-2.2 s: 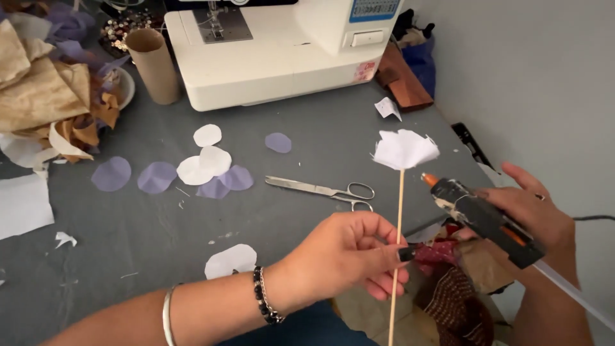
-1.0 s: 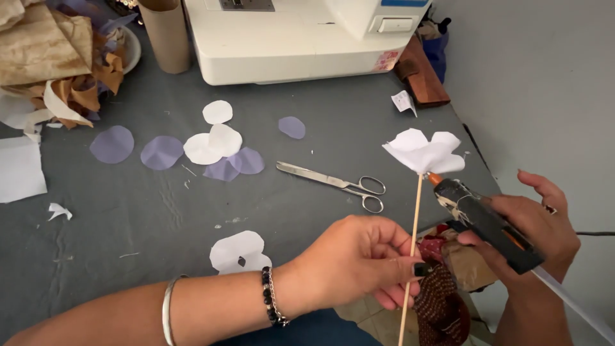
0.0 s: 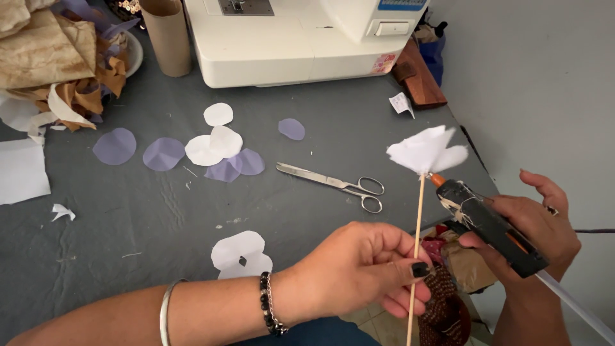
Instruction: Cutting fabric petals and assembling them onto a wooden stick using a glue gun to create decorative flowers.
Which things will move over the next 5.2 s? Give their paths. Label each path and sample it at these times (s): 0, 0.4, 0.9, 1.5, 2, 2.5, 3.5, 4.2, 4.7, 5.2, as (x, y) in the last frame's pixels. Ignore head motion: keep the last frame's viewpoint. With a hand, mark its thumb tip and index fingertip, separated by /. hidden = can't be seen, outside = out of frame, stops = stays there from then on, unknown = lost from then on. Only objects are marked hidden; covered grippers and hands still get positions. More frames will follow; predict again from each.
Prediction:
white fabric flower on a wooden stick: (423, 170) (421, 169) (424, 170) (425, 169) (411, 152) (62, 219) (143, 154) (169, 212) (176, 201) (194, 230)
black hot glue gun: (491, 227) (490, 227) (490, 229) (478, 226) (483, 192) (415, 180) stops
white four-lobed fabric petal with a center hole: (241, 257) (241, 257) (241, 257) (241, 257) (241, 257) (241, 257) (248, 292) (260, 278) (216, 253) (200, 209)
left hand: (421, 268)/(426, 274) (419, 264)/(431, 270) (422, 266)/(437, 275) (425, 269)/(439, 279) (382, 270)/(405, 269) (111, 302)/(152, 277) (202, 247)/(223, 232) (225, 275)/(257, 274) (186, 275)/(188, 289) (167, 227)/(186, 220)
right hand: (459, 240)/(488, 211) (459, 239)/(488, 212) (459, 241)/(488, 212) (446, 240)/(479, 210) (460, 211)/(481, 191) (416, 204)/(399, 202) (267, 265)/(263, 260) (280, 318)/(281, 308) (269, 308)/(269, 314) (276, 338)/(278, 332)

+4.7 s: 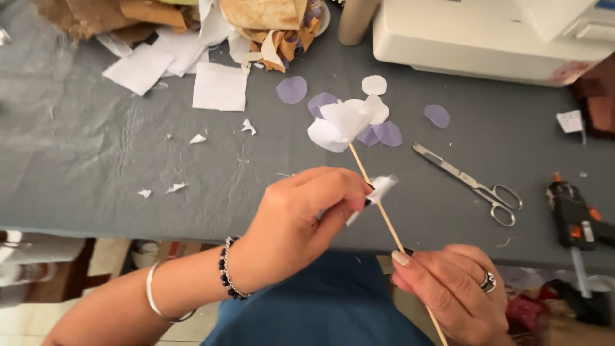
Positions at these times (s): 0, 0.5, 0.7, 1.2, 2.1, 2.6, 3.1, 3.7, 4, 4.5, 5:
white fabric flower on a wooden stick: (350, 142) (364, 167) (365, 168) (360, 173) (356, 180) (369, 131) (407, 311) (370, 324) (355, 320) (351, 318) (346, 310)
white four-lobed fabric petal with a center hole: (377, 192) (363, 155) (364, 154) (364, 162) (358, 166) hidden hidden hidden hidden hidden hidden
left hand: (356, 198)/(357, 207) (343, 158)/(363, 157) (344, 157)/(361, 152) (342, 159)/(357, 156) (348, 159)/(368, 158) (362, 209)/(385, 187) (358, 306)/(365, 316) (336, 302)/(346, 303) (338, 333)/(342, 305) (328, 318)/(346, 309) (332, 310)/(338, 305)
right hand: (396, 259)/(401, 262) (397, 286)/(409, 278) (400, 294)/(410, 283) (401, 298)/(415, 293) (431, 326)/(419, 316) (399, 295)/(393, 291) (412, 251)/(420, 280) (361, 339)/(374, 308) (357, 326)/(366, 309) (362, 321)/(368, 318) (396, 330)/(400, 320)

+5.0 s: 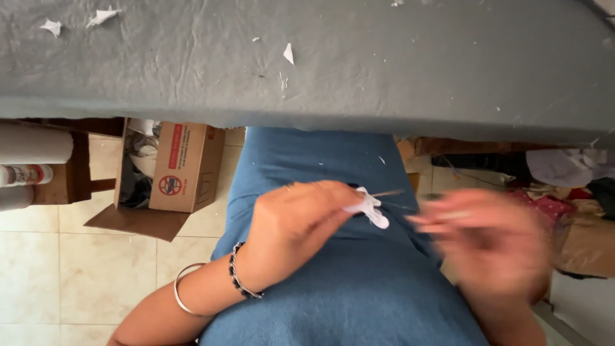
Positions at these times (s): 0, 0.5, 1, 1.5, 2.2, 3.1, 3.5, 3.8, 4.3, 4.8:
white fabric flower on a wooden stick: (370, 207) (378, 217) (378, 222) (350, 185) (346, 185) (350, 186) (369, 202) (374, 201) (401, 206) (395, 201)
left hand: (350, 207)/(359, 200) (357, 222)/(371, 215) (369, 241)/(379, 229) (343, 189)/(342, 185) (343, 187)/(340, 181) (350, 186)/(346, 185) (362, 206)/(360, 203) (364, 203)/(367, 201) (350, 223)/(345, 168) (393, 222)/(398, 203)
right hand: (437, 230)/(444, 218) (386, 213)/(390, 204) (383, 219)/(383, 208) (380, 217)/(398, 182) (366, 237)/(401, 168) (374, 236)/(383, 173) (370, 208)/(376, 195) (373, 204)/(377, 196) (397, 211)/(411, 183) (401, 186)/(442, 163)

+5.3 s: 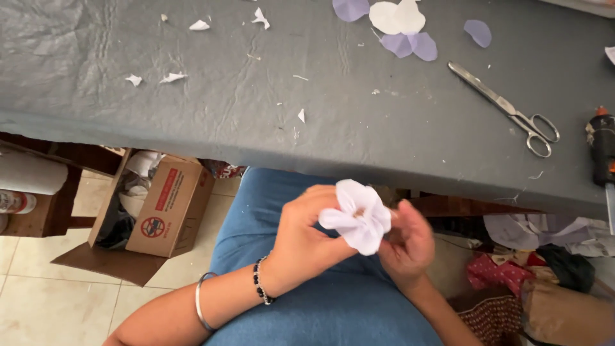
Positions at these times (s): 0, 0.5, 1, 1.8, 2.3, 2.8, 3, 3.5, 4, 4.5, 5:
white fabric flower on a wooden stick: (358, 217) (401, 230) (373, 247) (408, 186) (554, 185) (587, 184) (601, 197) (610, 193) (609, 199) (608, 202) (593, 204)
black hot glue gun: (603, 149) (603, 149) (603, 149) (603, 149) (603, 149) outside outside outside outside outside outside
left hand: (373, 237)/(364, 220) (369, 239)/(367, 199) (387, 265)/(384, 226) (403, 211)/(401, 212) (514, 203)/(517, 207) (543, 200)/(549, 205) (554, 210)/(564, 210) (565, 213)/(572, 213) (563, 218)/(570, 219) (560, 221)/(574, 221) (545, 221)/(546, 230)
right hand: (375, 237)/(398, 209) (368, 208)/(369, 197) (362, 226)/(363, 216) (482, 248)/(468, 246) outside outside outside outside outside outside outside

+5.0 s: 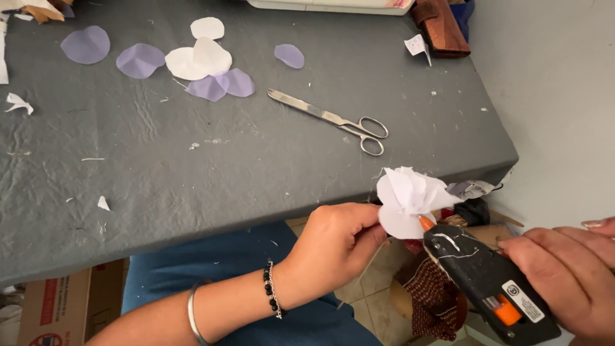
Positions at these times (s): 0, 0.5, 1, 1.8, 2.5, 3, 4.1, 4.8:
white fabric flower on a wooden stick: (411, 202) (415, 203) (346, 213) (296, 270) (276, 333) (255, 321) (242, 324) (230, 313)
black hot glue gun: (488, 283) (491, 283) (444, 128) (427, 139) stops
left hand: (383, 229)/(385, 238) (383, 233)/(391, 240) (314, 235)/(298, 255) (261, 275)/(262, 282) (272, 339)/(267, 305) (254, 329)/(253, 303) (223, 323)/(240, 299) (234, 316)/(237, 302)
right hand: (506, 280)/(510, 245) (511, 279)/(509, 251) (462, 156)/(465, 101) (245, 309)/(275, 255) outside/(272, 329) outside/(312, 279) (251, 316)/(259, 317) (248, 314)/(254, 305)

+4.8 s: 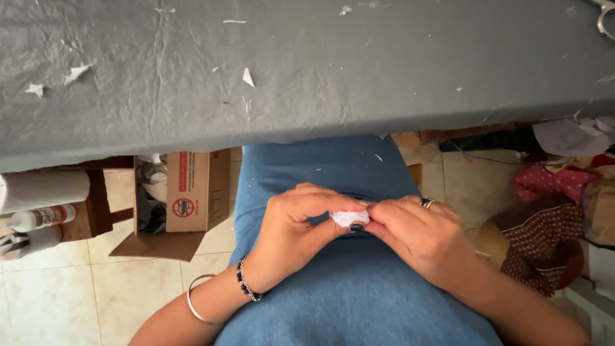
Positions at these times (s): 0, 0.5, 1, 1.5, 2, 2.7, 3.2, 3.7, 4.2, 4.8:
white fabric flower on a wooden stick: (351, 218) (331, 184) (348, 196) (318, 181) (342, 232) (407, 211) (404, 214) (398, 192) (348, 130) (358, 126)
left hand: (358, 222)/(362, 209) (343, 194)/(342, 182) (361, 204)/(357, 193) (326, 184)/(327, 176) (341, 226)/(349, 215) (384, 258)/(367, 209) (392, 234)/(397, 250) (376, 219)/(388, 212) (350, 171)/(354, 169) (369, 170)/(376, 161)
right hand: (367, 223)/(373, 215) (371, 250)/(376, 186) (368, 203)/(374, 210) (576, 245)/(581, 251) (407, 208)/(413, 146) (388, 202)/(383, 194) (383, 191)/(378, 176) (422, 154)/(425, 167) (426, 219)/(427, 204) (393, 148)/(399, 144)

